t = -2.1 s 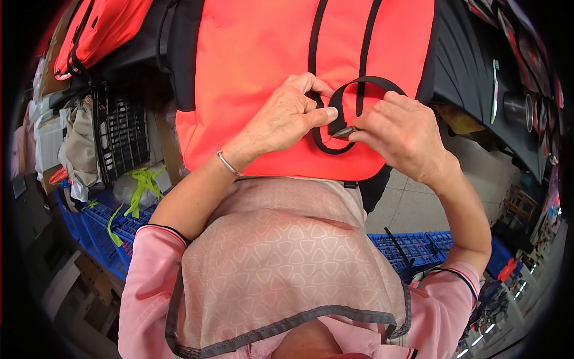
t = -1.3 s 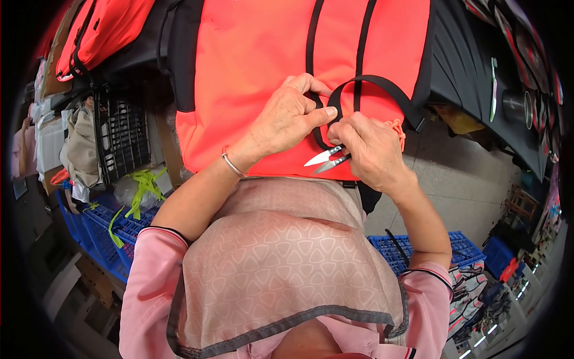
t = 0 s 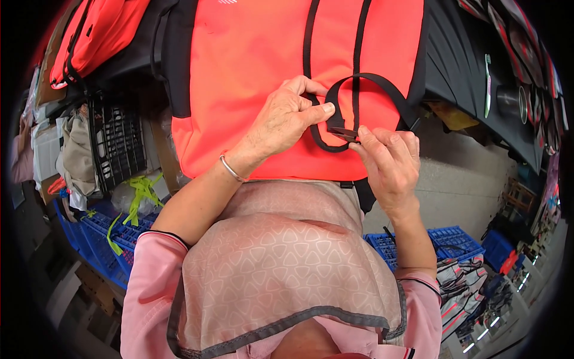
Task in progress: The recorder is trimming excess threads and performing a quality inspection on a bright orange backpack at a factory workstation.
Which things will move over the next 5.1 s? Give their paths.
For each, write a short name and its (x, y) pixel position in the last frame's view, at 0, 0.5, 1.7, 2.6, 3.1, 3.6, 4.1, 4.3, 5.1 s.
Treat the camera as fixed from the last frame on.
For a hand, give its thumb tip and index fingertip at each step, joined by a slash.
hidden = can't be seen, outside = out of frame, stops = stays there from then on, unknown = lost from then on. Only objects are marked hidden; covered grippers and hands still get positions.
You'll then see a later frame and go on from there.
orange HERO backpack with black trim: (294, 67) (294, 66) (296, 69) (296, 72) (296, 71) (295, 64) (297, 36) (296, 35) (298, 54)
thread snips with orange cord: (348, 135) (347, 134) (352, 148) (355, 147) (352, 149) (359, 144) (463, 94) outside outside
left hand: (330, 109)/(317, 122) (329, 106)/(322, 100) (334, 113)/(318, 130) (333, 116)/(311, 131) (332, 111)/(309, 130) (331, 111)/(315, 110) (329, 93)/(325, 65) (347, 141)/(360, 84) outside
right hand: (355, 147)/(363, 129) (353, 143)/(362, 130) (348, 154)/(359, 149) (351, 153)/(362, 147) (348, 154)/(360, 148) (358, 149)/(369, 146) (448, 74)/(450, 77) outside outside

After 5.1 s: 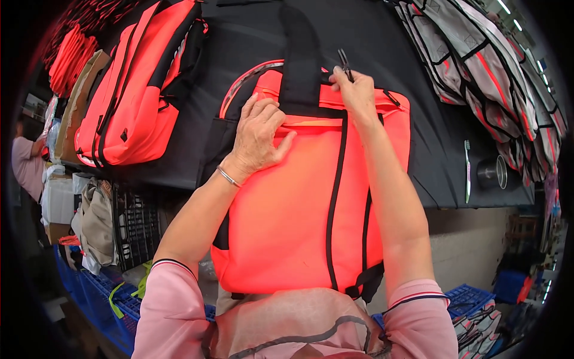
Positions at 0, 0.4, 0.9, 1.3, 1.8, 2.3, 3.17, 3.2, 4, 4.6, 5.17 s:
orange HERO backpack with black trim: (307, 184) (308, 176) (301, 174) (307, 187) (315, 189) (311, 189) (310, 188) (310, 189) (308, 186) (309, 187) (306, 196)
thread snips with orange cord: (346, 67) (334, 43) (339, 115) (402, 125) (349, 173) (353, 217) (359, 215) (359, 214) (350, 217) (347, 221) (397, 236)
left hand: (290, 132)/(281, 123) (296, 125)/(286, 119) outside (361, 175)/(359, 146) (329, 231)/(329, 215) (324, 220)/(331, 211) (328, 222)/(334, 213) (328, 222)/(333, 212) (321, 221)/(329, 212) (324, 226)/(329, 219) (287, 278)/(282, 264)
right hand: (333, 68)/(331, 81) (322, 46)/(324, 55) (319, 106)/(321, 100) (386, 121)/(390, 120) (350, 186)/(337, 192) (354, 227)/(360, 219) (359, 223)/(362, 219) (356, 224)/(360, 220) (351, 226)/(356, 220) (349, 228)/(355, 224) (375, 238)/(382, 229)

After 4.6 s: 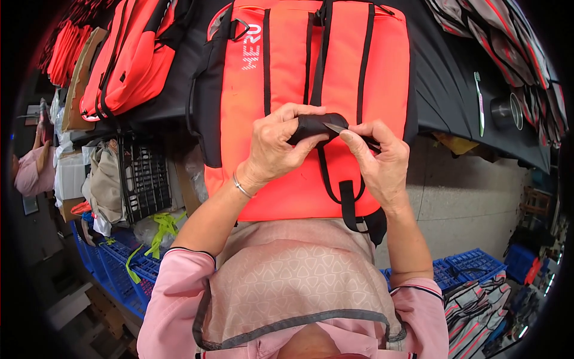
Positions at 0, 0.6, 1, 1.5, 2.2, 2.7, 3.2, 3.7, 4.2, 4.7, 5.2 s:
orange HERO backpack with black trim: (305, 102) (304, 115) (303, 115) (304, 115) (305, 112) (306, 117) (305, 100) (305, 100) (305, 100) (318, 97) (319, 98)
thread snips with orange cord: (347, 134) (398, 155) (351, 227) (310, 202) (333, 182) (317, 182) (423, 121) (452, 65) stops
green and white toothbrush: (480, 103) (480, 103) (480, 103) (480, 103) (480, 103) (480, 103) (480, 103) (478, 84) (486, 92) (520, 126) (517, 135)
left hand: (320, 136)/(324, 125) (284, 201)/(281, 188) (285, 188)/(291, 175) (296, 195)/(296, 185) (304, 182)/(304, 177) (298, 178)/(301, 171) (238, 187)/(239, 194) (166, 181)/(163, 181) (272, 22)/(278, 4) (346, 73)/(339, 27) (344, 75)/(339, 28)
right hand: (347, 134)/(354, 131) (377, 144)/(384, 133) (356, 221)/(354, 215) (326, 194)/(320, 187) (323, 185)/(331, 173) (323, 186)/(334, 177) (433, 115)/(416, 122) (467, 80)/(477, 76) (488, 109)/(488, 108) (521, 131)/(523, 136) (519, 143)/(518, 148)

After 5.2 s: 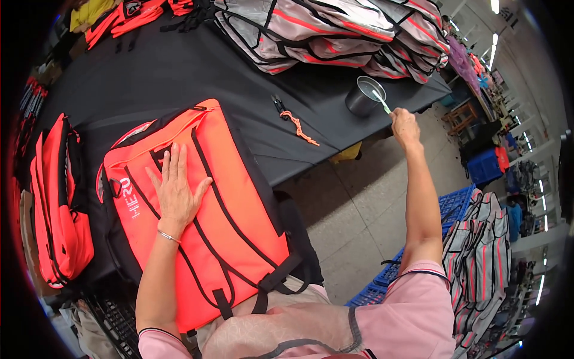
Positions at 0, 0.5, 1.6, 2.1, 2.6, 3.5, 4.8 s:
green and white toothbrush: (386, 106) (374, 95) (200, 127) (207, 122) (201, 104) (153, 149) (150, 150)
left hand: (206, 179)/(181, 145) (204, 156)/(170, 119) unknown
right hand: (393, 110)/(395, 113) (379, 106)/(380, 106) (219, 115)/(224, 110) (227, 110)/(231, 106) (229, 97)/(232, 94) (175, 137)/(179, 129) (173, 132)/(173, 128)

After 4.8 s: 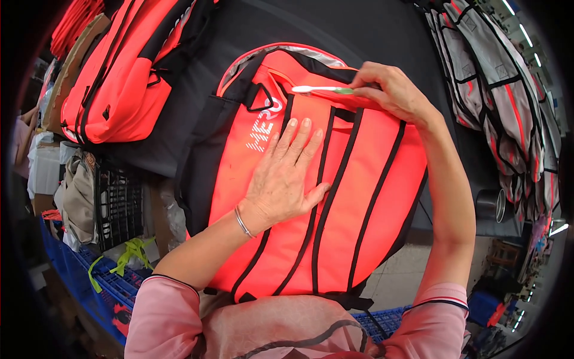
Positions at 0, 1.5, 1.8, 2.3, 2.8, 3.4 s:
orange HERO backpack with black trim: (309, 178) hidden (315, 181) (314, 180) (303, 183) (357, 192)
green and white toothbrush: (328, 89) (364, 103) (400, 112) (467, 188) (475, 193) hidden
right hand: (361, 92)/(362, 87) (395, 105)/(400, 100) (419, 114)/(424, 109) (462, 200)/(464, 196) (421, 172)/(417, 172) (509, 214)/(505, 213)

